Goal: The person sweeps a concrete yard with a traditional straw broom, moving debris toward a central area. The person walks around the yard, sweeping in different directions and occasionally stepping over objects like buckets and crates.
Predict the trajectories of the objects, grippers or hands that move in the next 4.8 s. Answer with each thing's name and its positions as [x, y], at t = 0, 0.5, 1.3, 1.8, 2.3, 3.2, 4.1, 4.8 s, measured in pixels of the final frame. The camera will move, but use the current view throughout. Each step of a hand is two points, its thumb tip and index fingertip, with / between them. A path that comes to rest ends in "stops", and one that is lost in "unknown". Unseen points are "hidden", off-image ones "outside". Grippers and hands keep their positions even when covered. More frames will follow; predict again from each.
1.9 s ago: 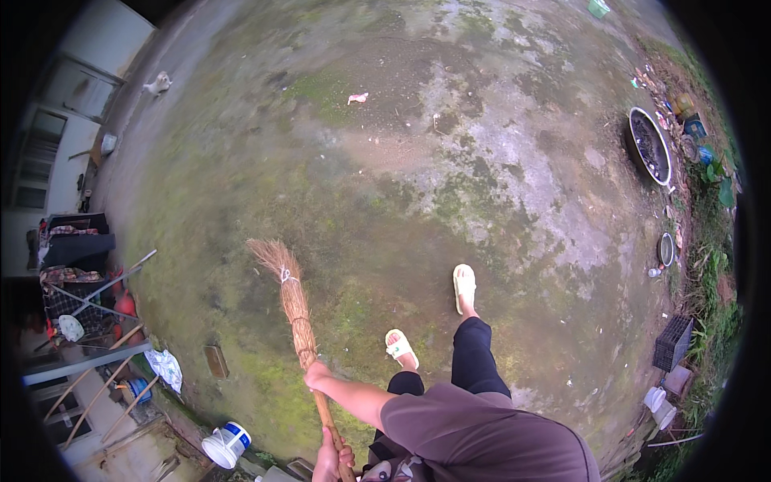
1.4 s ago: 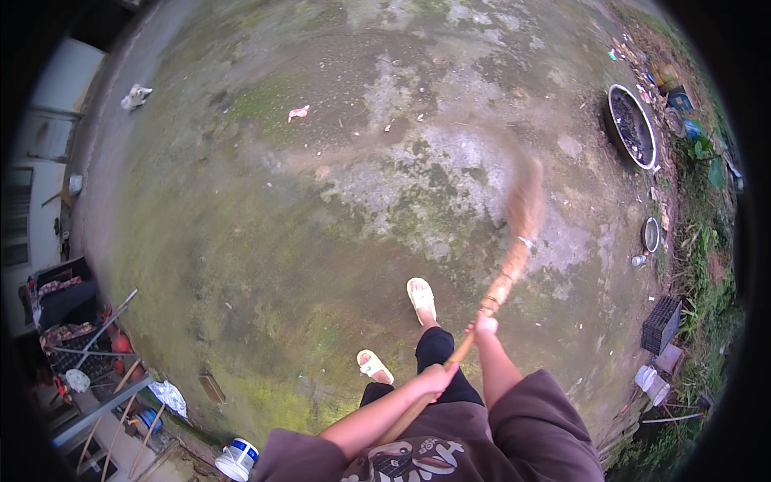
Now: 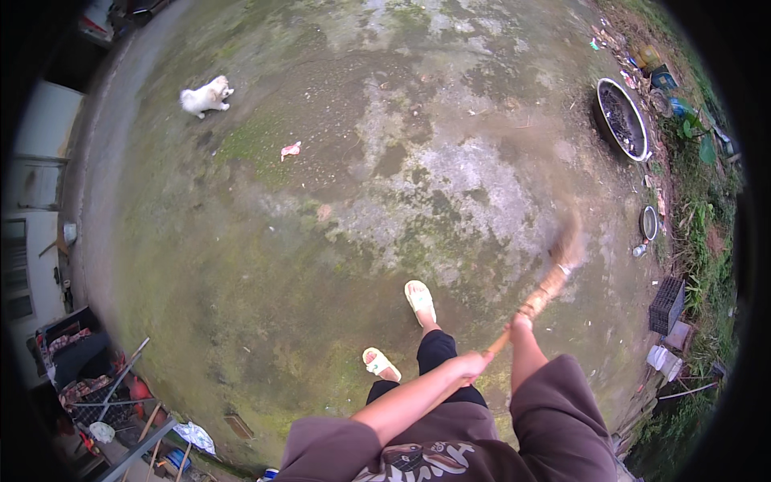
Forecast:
straw broom: [534, 304] [477, 287] [379, 239] [545, 280] [223, 257] [295, 187] [162, 191] [447, 140]
left hand: [490, 357]/[472, 380] [407, 380]/[393, 396] [366, 335]/[365, 361] [474, 328]/[445, 351] [235, 358]/[249, 380] [233, 246]/[225, 274] [147, 254]/[154, 272] [342, 152]/[310, 170]
right hand: [513, 315]/[512, 318] [446, 311]/[448, 315] [371, 278]/[372, 283] [514, 299]/[513, 303] [235, 292]/[239, 291] [307, 226]/[308, 230] [166, 220]/[170, 225] [427, 181]/[427, 183]

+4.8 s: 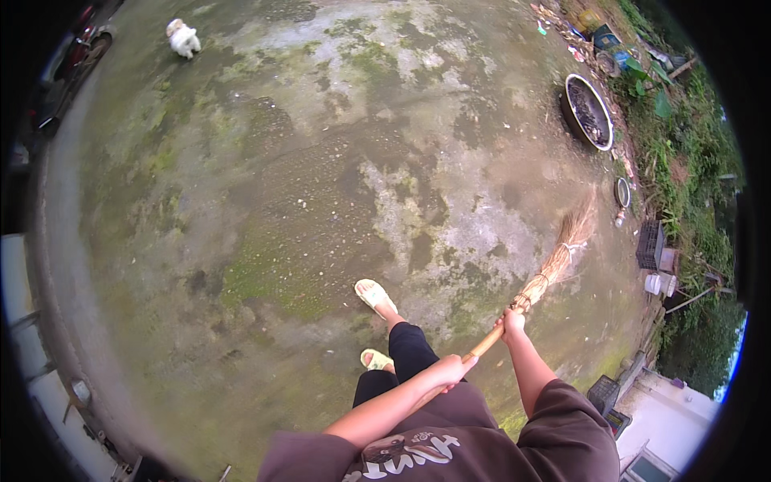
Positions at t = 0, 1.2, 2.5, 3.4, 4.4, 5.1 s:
straw broom: [529, 295] [487, 213] [523, 157] [272, 178] [476, 46] [334, 67]
left hand: [475, 356]/[453, 377] [452, 255]/[438, 284] [502, 183]/[493, 205] [335, 244]/[361, 265] [470, 71]/[468, 94] [390, 72]/[411, 88]
right hand: [501, 309]/[502, 311] [466, 242]/[467, 244] [503, 190]/[502, 192] [287, 223]/[294, 225] [463, 82]/[466, 83] [344, 99]/[350, 104]

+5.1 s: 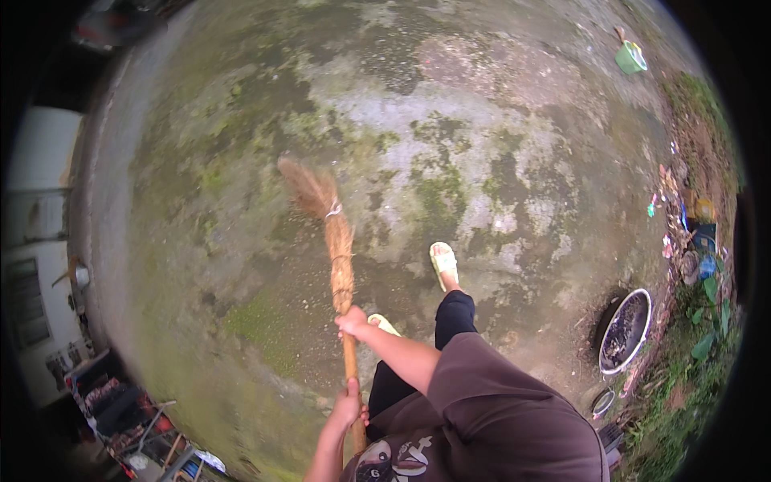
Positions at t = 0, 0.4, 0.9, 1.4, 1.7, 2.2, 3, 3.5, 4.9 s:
straw broom: [343, 286] [577, 306] [501, 203] [305, 243] [465, 149] [595, 187] [299, 188] [559, 122] [313, 43]
left hand: [354, 377]/[363, 395] [540, 333]/[519, 349] [456, 305]/[442, 328] [340, 335]/[361, 354] [466, 220]/[462, 246] [555, 210]/[536, 229] [337, 259]/[360, 281] [535, 131]/[525, 144] [322, 52]/[318, 60]
right hand: [339, 318]/[344, 322] [544, 320]/[542, 322] [467, 241]/[470, 244] [314, 286]/[319, 290] [449, 188]/[451, 190] [564, 216]/[565, 219] [309, 233]/[317, 235] [536, 156]/[536, 158] [313, 69]/[315, 73]

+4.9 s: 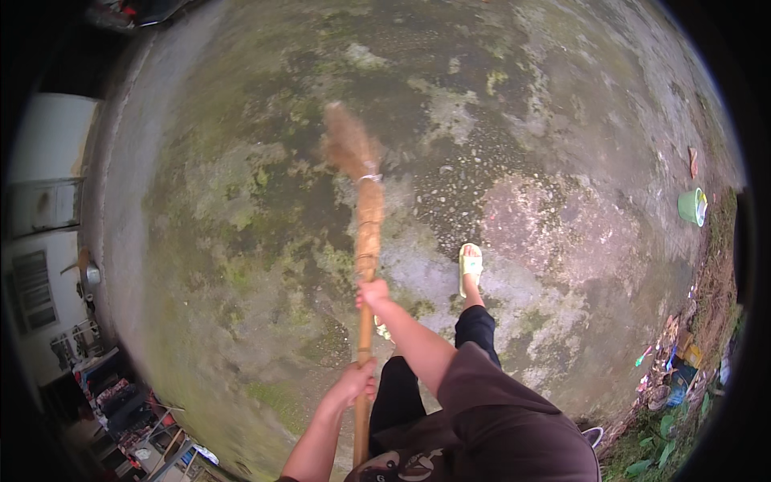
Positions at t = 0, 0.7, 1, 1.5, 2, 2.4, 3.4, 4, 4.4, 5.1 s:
straw broom: [366, 259] [597, 309] [474, 166] [520, 185] [644, 296] [559, 117] [687, 236] [575, 44] [675, 223] [679, 149]
left hand: [379, 360]/[374, 372] [537, 356]/[519, 361] [430, 273]/[428, 301] [503, 246]/[494, 279] [622, 286]/[605, 293] [556, 165]/[555, 199] [679, 223]/[680, 236] [638, 86]/[656, 108] [679, 206]/[683, 214] [691, 158]/[692, 157]
right hand: [361, 283]/[364, 288] [563, 315]/[559, 318] [441, 198]/[442, 203] [488, 214]/[485, 223] [613, 299]/[610, 300] [527, 130]/[525, 138] [663, 241]/[661, 244] [538, 61]/[534, 66] [649, 234]/[647, 235] [655, 143]/[652, 145]

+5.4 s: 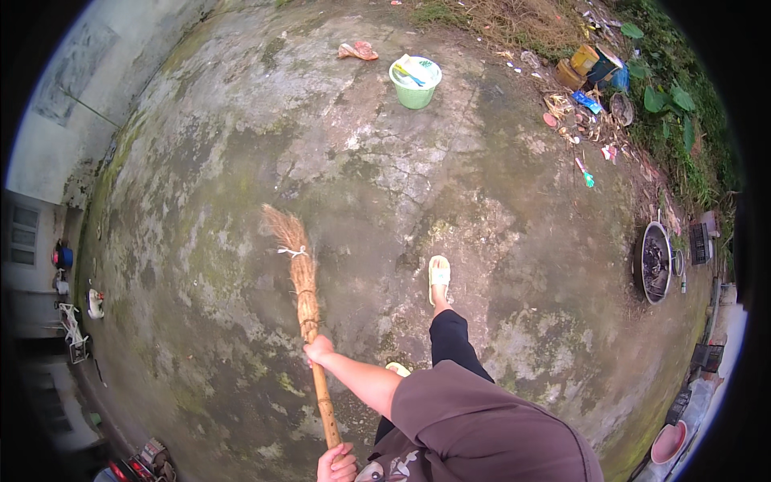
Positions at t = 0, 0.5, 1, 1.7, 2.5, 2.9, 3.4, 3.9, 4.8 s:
straw broom: [308, 316] [559, 161] [581, 236] [440, 294] [547, 63] [572, 132] [581, 157] [608, 133] [625, 144]
left hand: [351, 439]/[352, 447] [512, 229]/[508, 233] [506, 174]/[499, 175] [445, 170]/[442, 170] [486, 10]/[486, 15] [518, 45]/[519, 51] [551, 84]/[550, 88] [557, 64]/[557, 69] [611, 106]/[611, 108]
right hand: [310, 343]/[314, 346] [527, 188]/[526, 193] [542, 239]/[541, 241] [410, 283]/[407, 281] [517, 58]/[514, 57] [542, 134]/[541, 132] [548, 146]/[547, 143] [582, 119]/[578, 120] [600, 129]/[597, 128]

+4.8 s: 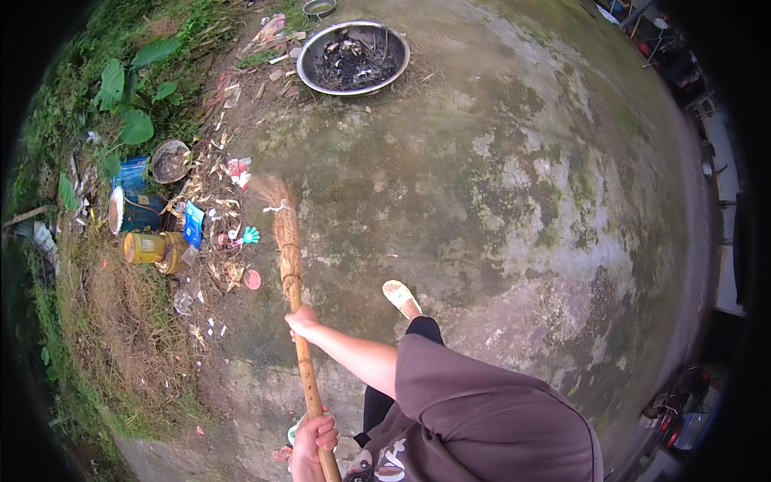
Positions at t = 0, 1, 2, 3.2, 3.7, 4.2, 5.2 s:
straw broom: [292, 283] [413, 214] [544, 237] [563, 66] [540, 38] [534, 29] [488, 15]
left hand: [330, 420]/[328, 414] [396, 339]/[397, 334] [491, 360]/[488, 358] [555, 75]/[552, 71] [530, 28]/[528, 25] [522, 14]/[520, 9] [489, 8]/[488, 12]
right hand: [292, 319]/[294, 325] [400, 253]/[400, 256] [509, 259]/[511, 262] [547, 90]/[550, 92] [527, 66]/[530, 66] [523, 56]/[526, 56] [475, 44]/[475, 46]

